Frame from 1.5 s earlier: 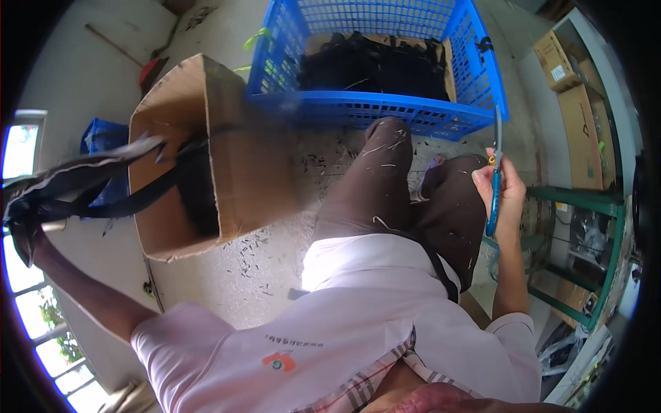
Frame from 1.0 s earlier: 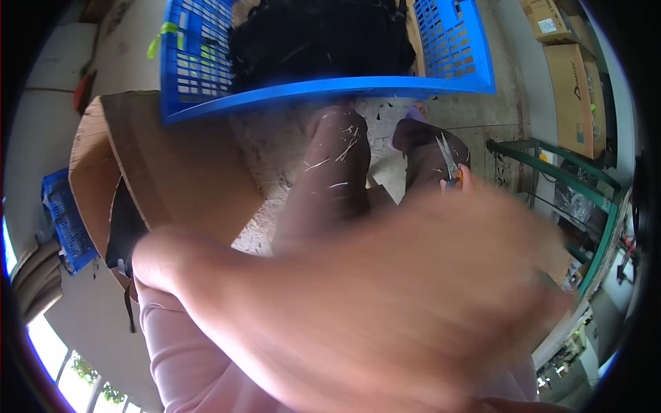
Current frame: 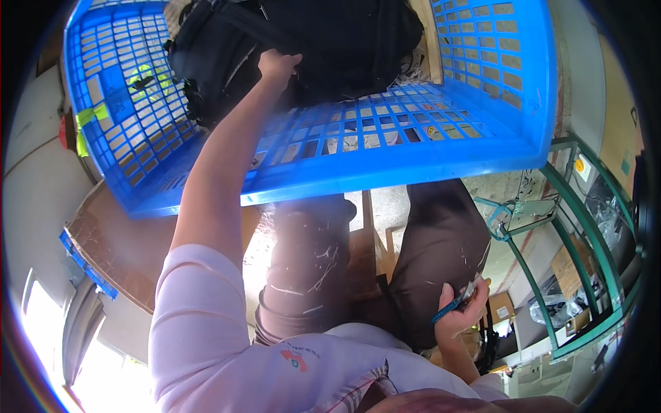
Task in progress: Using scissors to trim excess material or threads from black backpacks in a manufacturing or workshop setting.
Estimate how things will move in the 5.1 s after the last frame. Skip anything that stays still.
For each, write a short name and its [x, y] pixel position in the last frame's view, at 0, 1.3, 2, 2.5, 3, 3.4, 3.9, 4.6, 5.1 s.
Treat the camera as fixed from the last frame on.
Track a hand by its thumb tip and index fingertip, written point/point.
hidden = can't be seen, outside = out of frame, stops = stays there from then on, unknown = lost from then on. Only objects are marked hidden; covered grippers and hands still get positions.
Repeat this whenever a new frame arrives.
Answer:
scissors with blue and yellow handles: [464, 295] outside outside [425, 374] [504, 365] [500, 378] [487, 397] [476, 401] outside
black backpack with zippers: [289, 46] outside outside [309, 383] [317, 369] [313, 357] [313, 356] [300, 353] outside
left hand: [297, 60]/[287, 62] outside outside outside outside outside outside outside/[139, 409] outside

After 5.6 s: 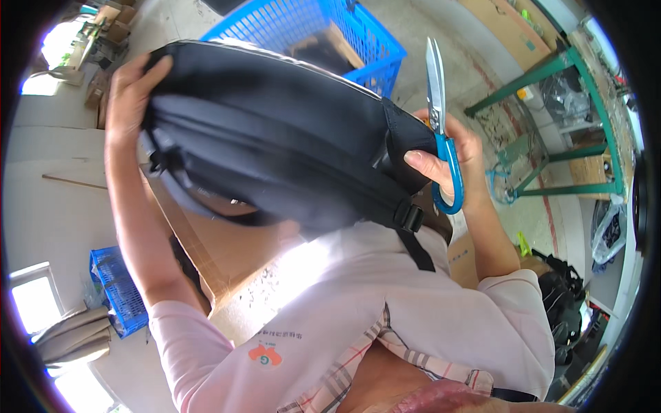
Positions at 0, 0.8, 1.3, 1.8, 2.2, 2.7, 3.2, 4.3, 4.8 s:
scissors with blue and yellow handles: [440, 132] [451, 160] [446, 163] [455, 142] [435, 144] [426, 145] [411, 135] [388, 125] [378, 125]
black backpack with zippers: [289, 139] [322, 145] [318, 146] [315, 147] [310, 151] [305, 155] [300, 155] [296, 156] [293, 157]
left hand: [157, 62]/[162, 61] [217, 66]/[218, 60] [214, 74]/[217, 68] [213, 84]/[215, 77] [205, 91]/[207, 83] [203, 99]/[204, 91] [201, 107]/[203, 97] [202, 112]/[204, 100] [202, 116]/[205, 105]
right hand: [405, 159]/[414, 117] [439, 191]/[448, 147] [433, 186]/[447, 157] [439, 171]/[449, 132] [426, 182]/[433, 134] [415, 174]/[430, 143] [402, 166]/[416, 131] [378, 155]/[394, 119] [369, 155]/[386, 122]

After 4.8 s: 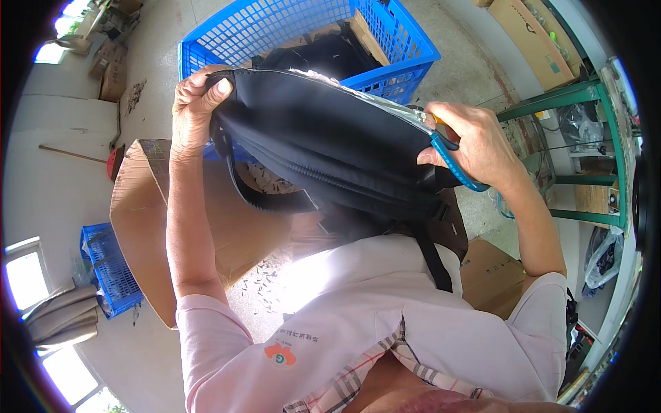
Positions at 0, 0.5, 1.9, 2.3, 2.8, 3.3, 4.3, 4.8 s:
scissors with blue and yellow handles: [432, 130] [420, 128] [395, 120] [397, 129] [411, 108] [468, 129] [484, 105] [485, 108]
black backpack with zippers: [330, 147] [329, 150] [330, 163] [333, 160] [353, 153] [384, 141] [405, 139] [407, 137]
left hand: [231, 84]/[234, 72] [231, 86]/[237, 74] [247, 101]/[251, 88] [256, 97]/[260, 85] [300, 71]/[299, 59] [326, 38]/[328, 38] [355, 27]/[353, 31] [377, 23]/[363, 36]
right hand: [418, 160]/[439, 127] [409, 158]/[425, 121] [386, 159]/[397, 102] [382, 163]/[401, 125] [392, 138]/[397, 104] [437, 151]/[454, 104] [460, 137]/[490, 87] [459, 130]/[487, 88]

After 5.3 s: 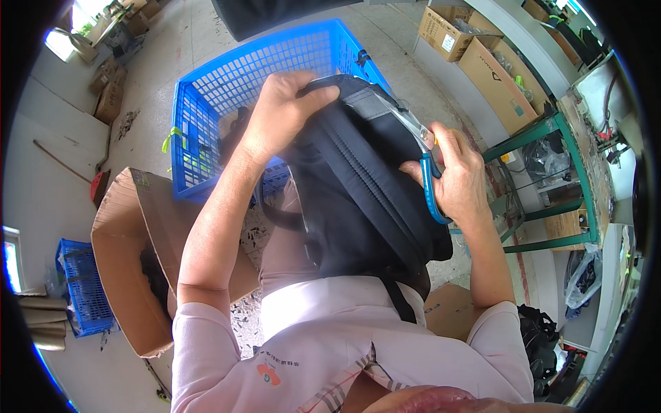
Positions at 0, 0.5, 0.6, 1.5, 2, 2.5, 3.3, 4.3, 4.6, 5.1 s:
scissors with blue and yellow handles: [427, 149] [433, 148] [440, 144] [471, 154] [489, 161] [521, 122] [485, 171] [477, 172] [484, 176] [482, 175]
black backpack with zippers: [362, 184] [365, 185] [368, 184] [382, 193] [386, 196] [397, 160] [343, 171] [352, 194] [353, 197] [354, 199]
left hand: [332, 95]/[331, 97] [342, 94]/[336, 95] [347, 95]/[339, 93] [382, 112]/[370, 108] [392, 112]/[377, 108] [305, 117]/[309, 110] [334, 143]/[350, 112] [356, 174]/[381, 146] [356, 176]/[381, 147] [359, 192]/[383, 161]
right hand: [405, 169]/[431, 129] [414, 168]/[440, 136] [420, 167]/[444, 131] [453, 182]/[471, 138] [459, 182]/[477, 143] [487, 126]/[490, 97] [461, 198]/[481, 146] [464, 200]/[480, 160] [470, 207]/[483, 168] [468, 208]/[483, 171]

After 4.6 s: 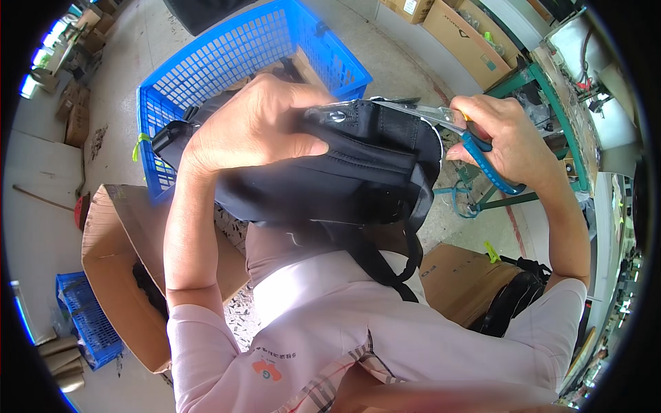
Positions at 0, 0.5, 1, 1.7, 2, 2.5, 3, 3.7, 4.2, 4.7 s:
scissors with blue and yellow handles: [461, 127] [458, 127] [435, 101] [443, 107] [446, 120] [456, 114] [440, 105] [432, 104] [415, 111] [410, 115]
black backpack with zippers: [320, 167] [322, 170] [323, 173] [320, 149] [319, 177] [324, 156] [320, 162] [318, 163] [314, 168] [311, 173]
left hand: [320, 144]/[342, 109] [326, 161]/[348, 124] [346, 144]/[352, 117] [244, 173]/[203, 172] [213, 146]/[193, 138] [210, 129]/[207, 109] [205, 141]/[206, 115] [207, 150]/[206, 119] [205, 157]/[202, 129] [203, 163]/[196, 139]
right hand: [450, 162]/[458, 119] [448, 163]/[459, 122] [414, 138]/[409, 90] [427, 128]/[420, 107] [429, 145]/[416, 119] [444, 152]/[444, 95] [438, 137]/[435, 90] [429, 145]/[427, 95] [410, 144]/[414, 104] [407, 151]/[409, 107]

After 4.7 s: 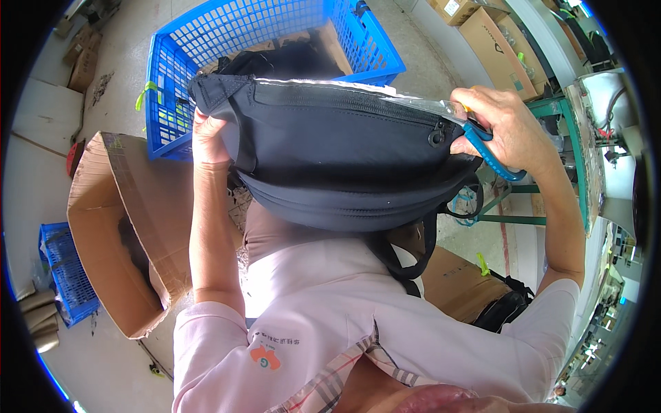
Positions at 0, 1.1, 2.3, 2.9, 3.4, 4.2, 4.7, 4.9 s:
scissors with blue and yellow handles: [463, 120] [439, 114] [391, 107] [370, 113] [371, 120] [382, 75] [310, 92] [316, 80]
black backpack with zippers: [339, 153] [334, 166] [324, 169] [320, 170] [318, 170] [307, 170] [312, 174] [303, 182]
left hand: [221, 120]/[217, 92] [221, 144]/[207, 103] [222, 150]/[210, 113] [224, 146]/[212, 116] [225, 151]/[214, 118] [231, 154]/[220, 127] [257, 149]/[250, 128] [254, 140]/[247, 108]
right hand: [452, 155]/[463, 112] [432, 154]/[443, 105] [388, 149]/[397, 102] [370, 154]/[376, 106] [369, 160]/[373, 111] [362, 134]/[365, 67] [311, 154]/[311, 90] [305, 144]/[313, 76]

